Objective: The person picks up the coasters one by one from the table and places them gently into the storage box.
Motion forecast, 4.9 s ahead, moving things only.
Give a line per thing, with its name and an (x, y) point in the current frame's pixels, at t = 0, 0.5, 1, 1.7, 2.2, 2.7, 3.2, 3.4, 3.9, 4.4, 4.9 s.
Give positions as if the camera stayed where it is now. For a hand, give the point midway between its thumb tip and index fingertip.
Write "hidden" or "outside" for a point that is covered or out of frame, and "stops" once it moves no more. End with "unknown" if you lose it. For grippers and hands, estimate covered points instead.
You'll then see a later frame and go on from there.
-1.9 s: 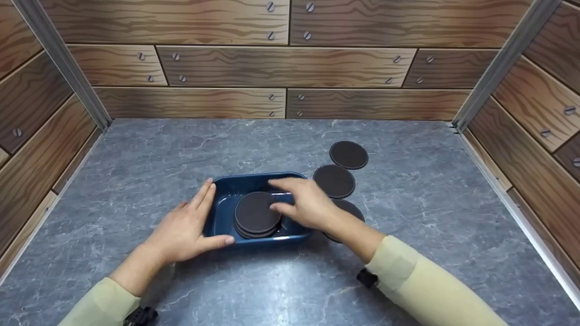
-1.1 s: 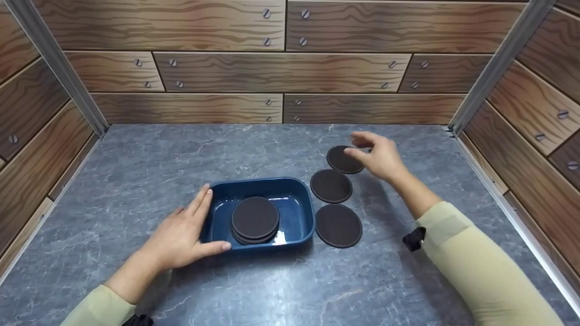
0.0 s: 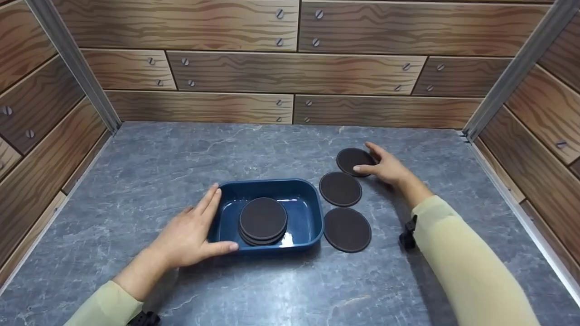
dark round coaster: (356, 162) (356, 162) (356, 161) (359, 161) (361, 161) (362, 166) (376, 172) (377, 172) (356, 169) (313, 179) (281, 195)
right hand: (365, 159) (364, 164) (365, 164) (365, 164) (368, 164) (376, 166) (390, 171) (391, 171) (371, 168) (331, 178) (298, 191)

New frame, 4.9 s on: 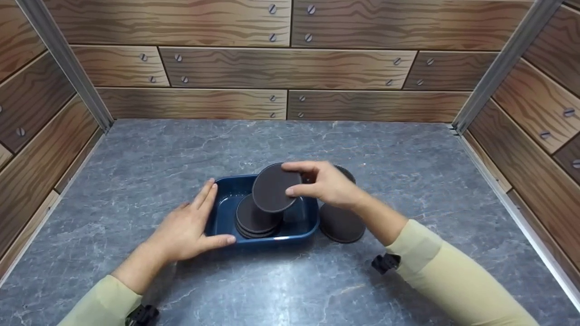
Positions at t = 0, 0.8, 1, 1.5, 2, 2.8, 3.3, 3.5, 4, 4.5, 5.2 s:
dark round coaster: (276, 187) (262, 206) stops
right hand: (293, 184) (275, 202) (275, 202) (281, 193) (335, 179) (356, 211) (353, 217) (351, 219) (351, 220) (349, 218) (356, 222)

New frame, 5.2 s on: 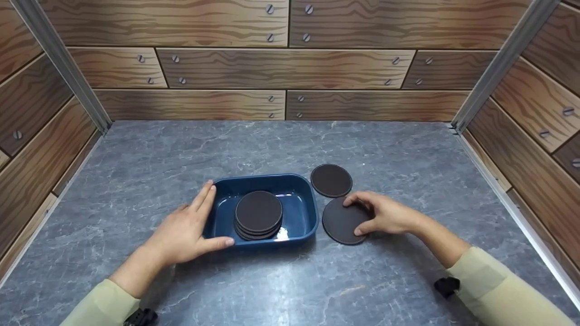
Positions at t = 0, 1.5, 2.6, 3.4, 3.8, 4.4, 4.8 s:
dark round coaster: (346, 220) (344, 190) (272, 197) (263, 204) (261, 205) stops
right hand: (356, 222) (356, 187) (284, 192) (275, 201) (274, 203) (283, 192) (315, 165)

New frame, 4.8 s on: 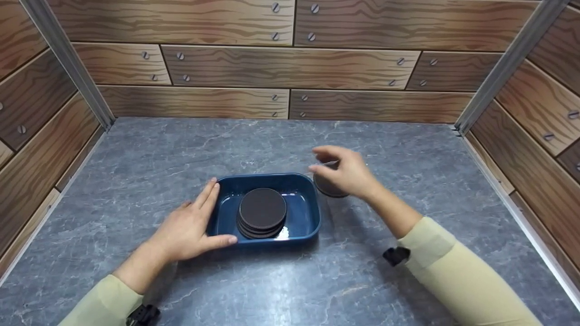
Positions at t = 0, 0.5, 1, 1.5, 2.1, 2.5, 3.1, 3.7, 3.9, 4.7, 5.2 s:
right hand: (319, 165) (343, 157) (346, 168) (344, 176) (344, 179) (343, 180) (342, 181) (341, 182) (341, 181) (346, 179) (351, 175)

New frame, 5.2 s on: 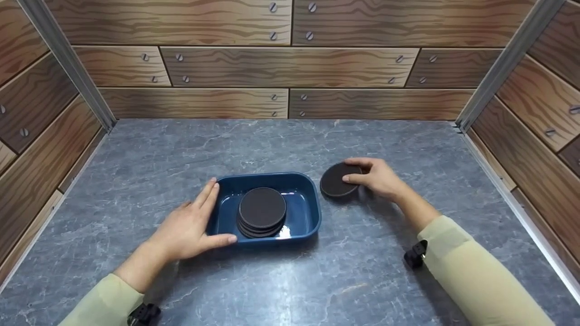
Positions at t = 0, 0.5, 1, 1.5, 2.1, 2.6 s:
dark round coaster: (341, 179) (328, 170) (296, 184) (277, 194) (269, 202) (263, 205)
right hand: (350, 174) (341, 164) (310, 177) (290, 188) (282, 198) (280, 204)

